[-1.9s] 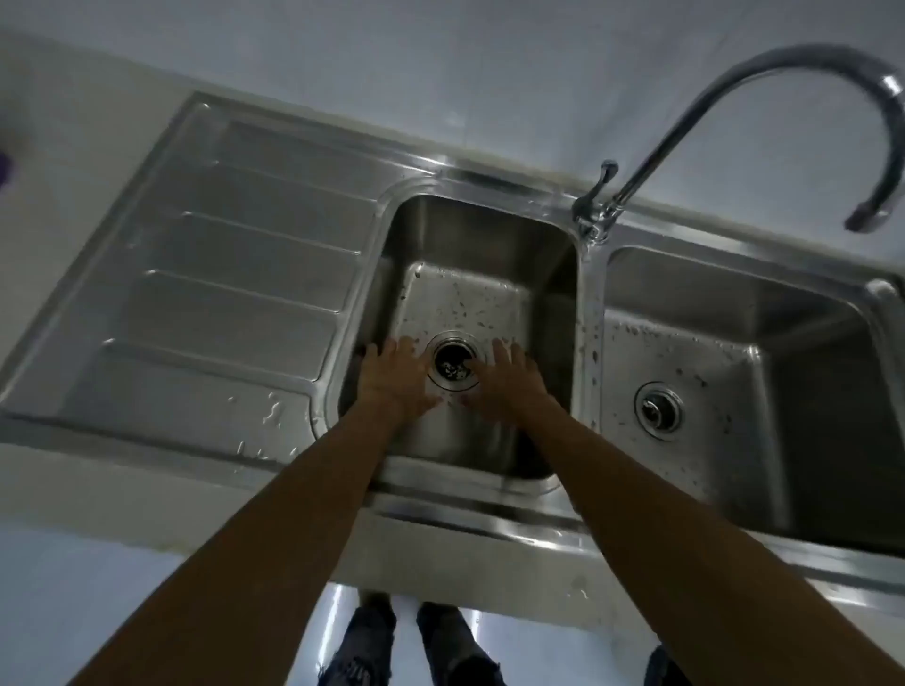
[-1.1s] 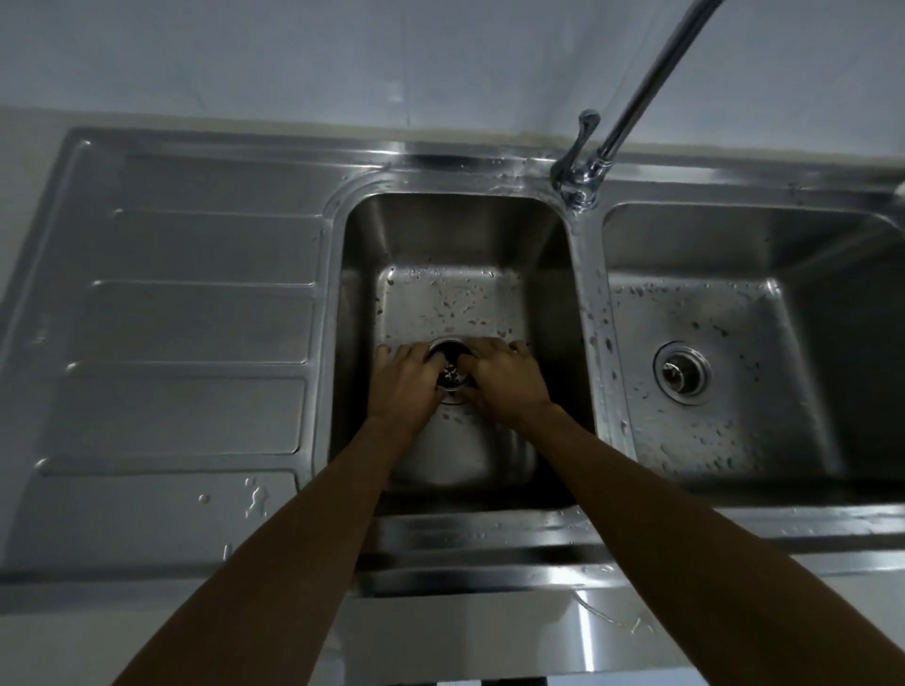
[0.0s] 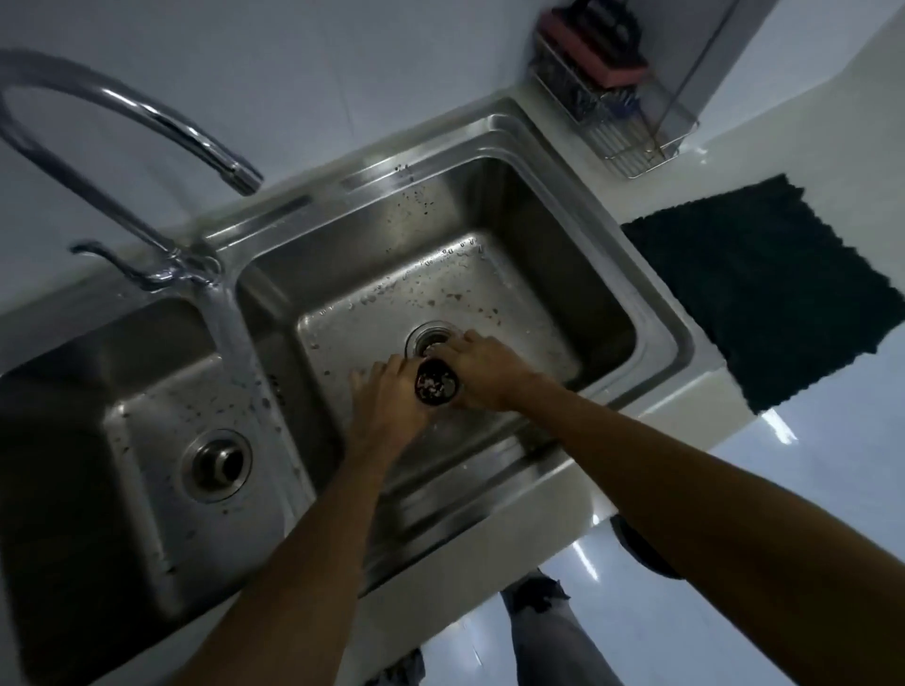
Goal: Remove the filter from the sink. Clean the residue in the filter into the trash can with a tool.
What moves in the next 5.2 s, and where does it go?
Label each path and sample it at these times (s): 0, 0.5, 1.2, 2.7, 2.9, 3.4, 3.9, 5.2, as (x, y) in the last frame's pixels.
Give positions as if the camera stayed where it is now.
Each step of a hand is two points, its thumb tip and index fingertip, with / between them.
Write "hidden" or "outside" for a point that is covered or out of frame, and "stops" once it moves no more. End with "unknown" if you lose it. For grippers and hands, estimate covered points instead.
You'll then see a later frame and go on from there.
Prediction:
perforated metal sink strainer cup: (436, 382) (411, 395) hidden (403, 400) (403, 400) (403, 400) hidden (418, 396)
perforated metal sink strainer cup: (433, 341) (433, 341) (452, 347) (481, 390) stops
thin red cleaning brush: (649, 130) (649, 130) (649, 130) (649, 130) (649, 130) (649, 130) (649, 130) (458, 381)
left hand: (445, 407)/(423, 364) (432, 407)/(385, 354) (461, 359)/(441, 320) (485, 402)/(465, 369) (484, 402)/(466, 369) (504, 401)/(476, 327) (654, 202)/(610, 144) (430, 418)/(404, 376)
right hand: (448, 401)/(434, 349) (438, 411)/(415, 349) (462, 356)/(457, 336) (491, 402)/(482, 363) (491, 399)/(483, 362) (497, 372)/(488, 334) (683, 161)/(705, 96) (471, 382)/(463, 373)

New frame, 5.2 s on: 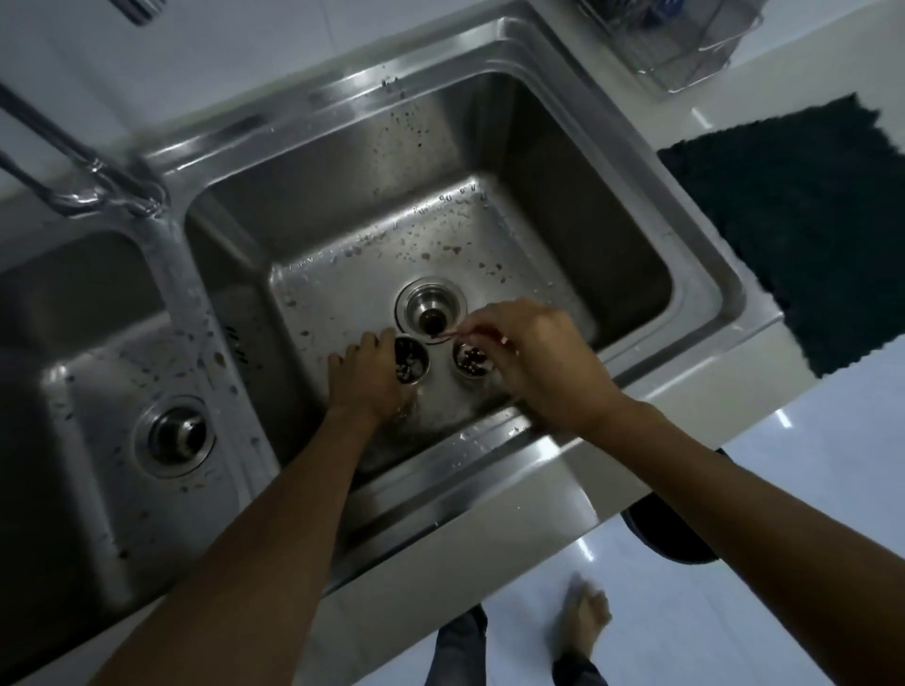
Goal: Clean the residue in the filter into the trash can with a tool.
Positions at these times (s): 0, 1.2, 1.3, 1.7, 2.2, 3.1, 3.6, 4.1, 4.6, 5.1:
perforated metal sink strainer cup: (409, 361) (827, 501) (798, 501) (722, 495) (704, 493) (683, 493) (684, 495) (696, 503) (707, 502) (691, 498)
thin red cleaning brush: (455, 335) (877, 531) (834, 525) (770, 524) (730, 517) (701, 519) (713, 532) (722, 541) (720, 537) (727, 531)
left hand: (423, 386)/(393, 338) (828, 525)/(826, 478) (803, 522)/(794, 477) (714, 513)/(723, 475) (698, 510)/(709, 477) (673, 511)/(687, 475) (678, 512)/(690, 472) (693, 519)/(700, 483) (704, 519)/(709, 478) (682, 517)/(698, 485)
right hand: (472, 334)/(461, 324) (894, 547)/(880, 531) (843, 534)/(840, 524) (783, 536)/(780, 529) (739, 520)/(734, 517) (708, 527)/(707, 519) (723, 541)/(718, 536) (733, 546)/(726, 542) (726, 540)/(724, 535) (738, 538)/(733, 535)

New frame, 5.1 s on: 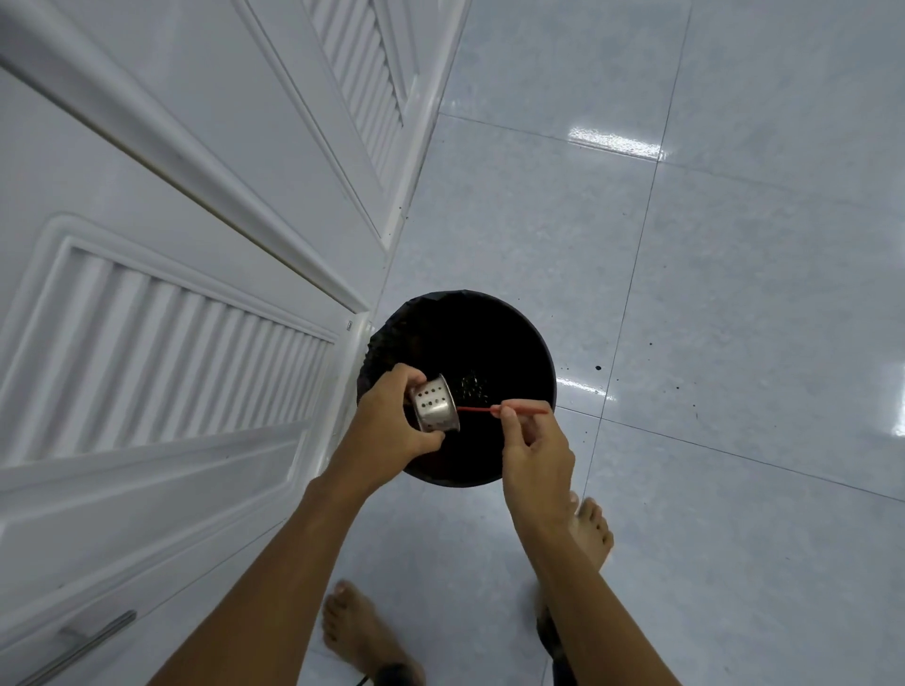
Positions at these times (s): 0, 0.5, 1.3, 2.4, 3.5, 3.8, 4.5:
perforated metal sink strainer cup: (434, 405) (446, 417) hidden outside outside stops
perforated metal sink strainer cup: hidden hidden hidden outside hidden hidden (464, 398)
thin red cleaning brush: (499, 409) (505, 429) hidden hidden hidden hidden (515, 408)
right hand: (512, 408)/(509, 406) (511, 427)/(507, 424) unknown

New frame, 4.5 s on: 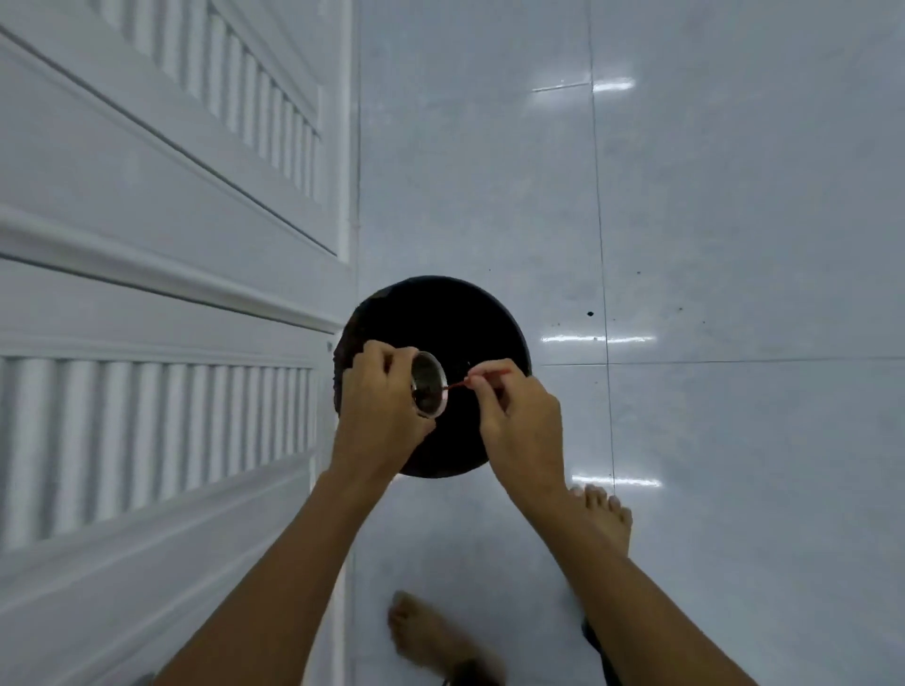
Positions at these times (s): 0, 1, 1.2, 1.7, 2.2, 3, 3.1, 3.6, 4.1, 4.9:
perforated metal sink strainer cup: (427, 385) (415, 390) (413, 388) (403, 392) (421, 398) (274, 338) outside hidden outside outside
thin red cleaning brush: (470, 380) (461, 379) (471, 385) (470, 369) (477, 380) (466, 269) hidden hidden hidden hidden
left hand: (430, 415)/(410, 364) (429, 423)/(402, 366) (426, 418)/(403, 359) (416, 421)/(394, 362) (435, 425)/(409, 367) (364, 380)/(231, 314) (185, 304)/outside unknown
right hand: (482, 374)/(474, 373) (471, 372)/(466, 374) (478, 379)/(473, 380) (480, 361)/(474, 364) (483, 372)/(479, 374) (501, 272)/(485, 260) unknown

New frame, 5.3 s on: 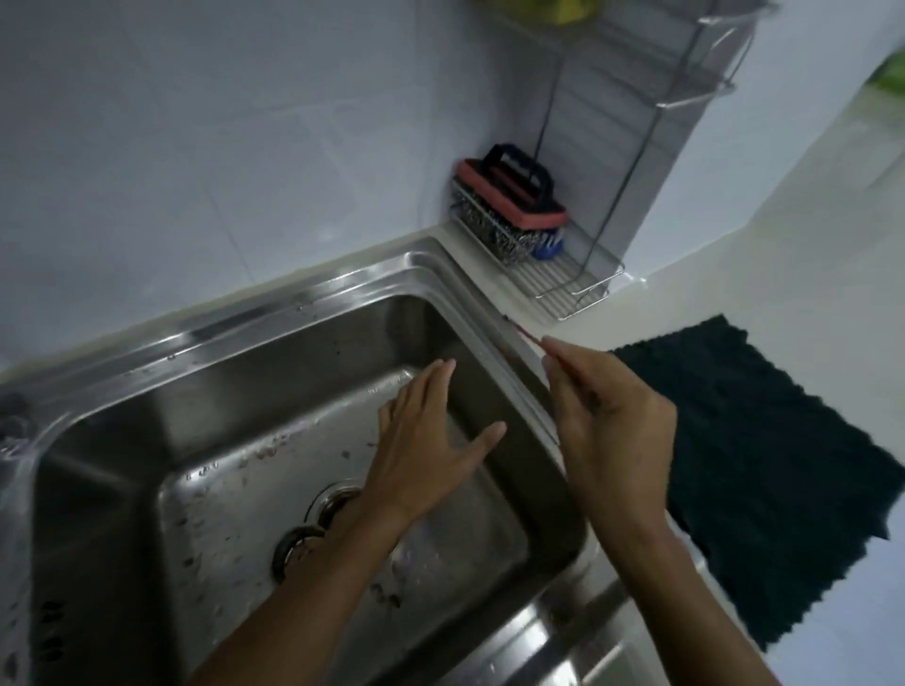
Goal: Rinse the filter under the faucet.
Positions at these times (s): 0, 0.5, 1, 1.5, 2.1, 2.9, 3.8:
perforated metal sink strainer cup: (297, 553) (297, 553) (297, 553) (297, 553) (294, 557) (289, 564) (300, 495)
thin red cleaning brush: (544, 347) (598, 245) (592, 260) (589, 272) hidden hidden hidden
left hand: (503, 422)/(449, 351) (590, 331)/(528, 280) (576, 345)/(512, 294) (524, 365)/(465, 310) outside (20, 530)/outside (116, 505)/(108, 468)
right hand: (555, 364)/(550, 336) (612, 260)/(602, 241) (604, 269)/(596, 254) (569, 280)/(600, 232) outside (246, 619)/(268, 536) (265, 533)/(301, 465)

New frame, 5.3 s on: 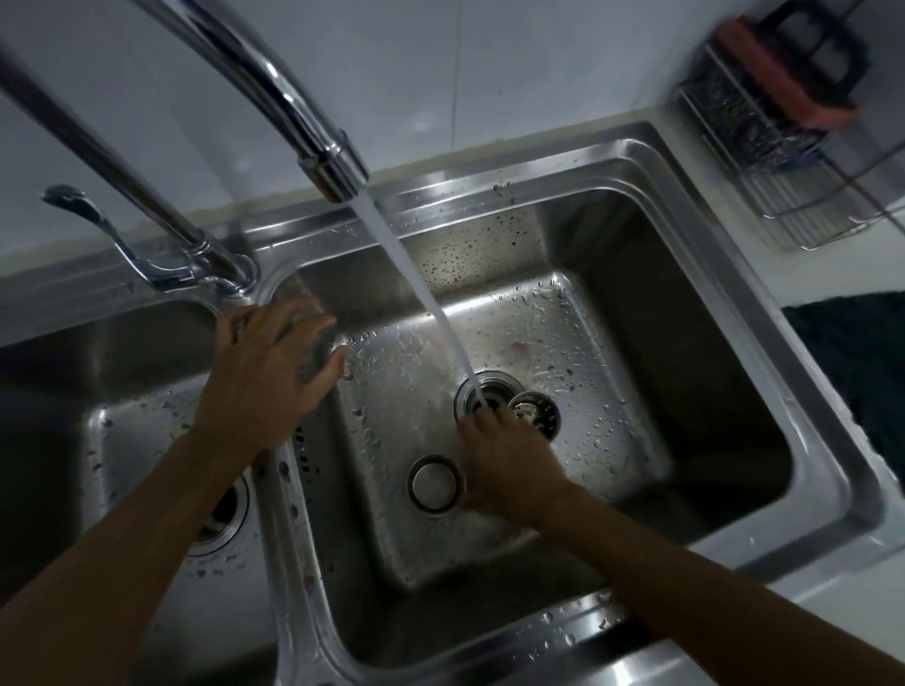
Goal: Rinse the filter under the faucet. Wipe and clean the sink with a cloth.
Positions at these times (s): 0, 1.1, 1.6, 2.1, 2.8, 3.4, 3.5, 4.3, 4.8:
perforated metal sink strainer cup: (534, 414) (488, 384) (498, 387) (495, 388) (525, 454) (559, 433) stops
chrome faucet lever handle: (106, 229) (106, 229) (106, 229) (106, 229) (106, 229) (106, 229) (106, 229) (101, 247) (112, 255)
left hand: (335, 353)/(325, 318) (335, 349)/(323, 319) (336, 351)/(323, 318) (339, 347)/(325, 320) (339, 346)/(324, 318) (337, 345)/(322, 314) (333, 344)/(311, 300) (76, 209)/(65, 208) (317, 359)/(218, 303)
right hand: (463, 497)/(467, 426) (491, 356)/(478, 387) (479, 397)/(506, 383) (470, 403)/(490, 370) (524, 493)/(530, 415) (467, 445)/(476, 388) (402, 438)/(398, 381) (219, 309)/(237, 262) (354, 329)/(346, 307)

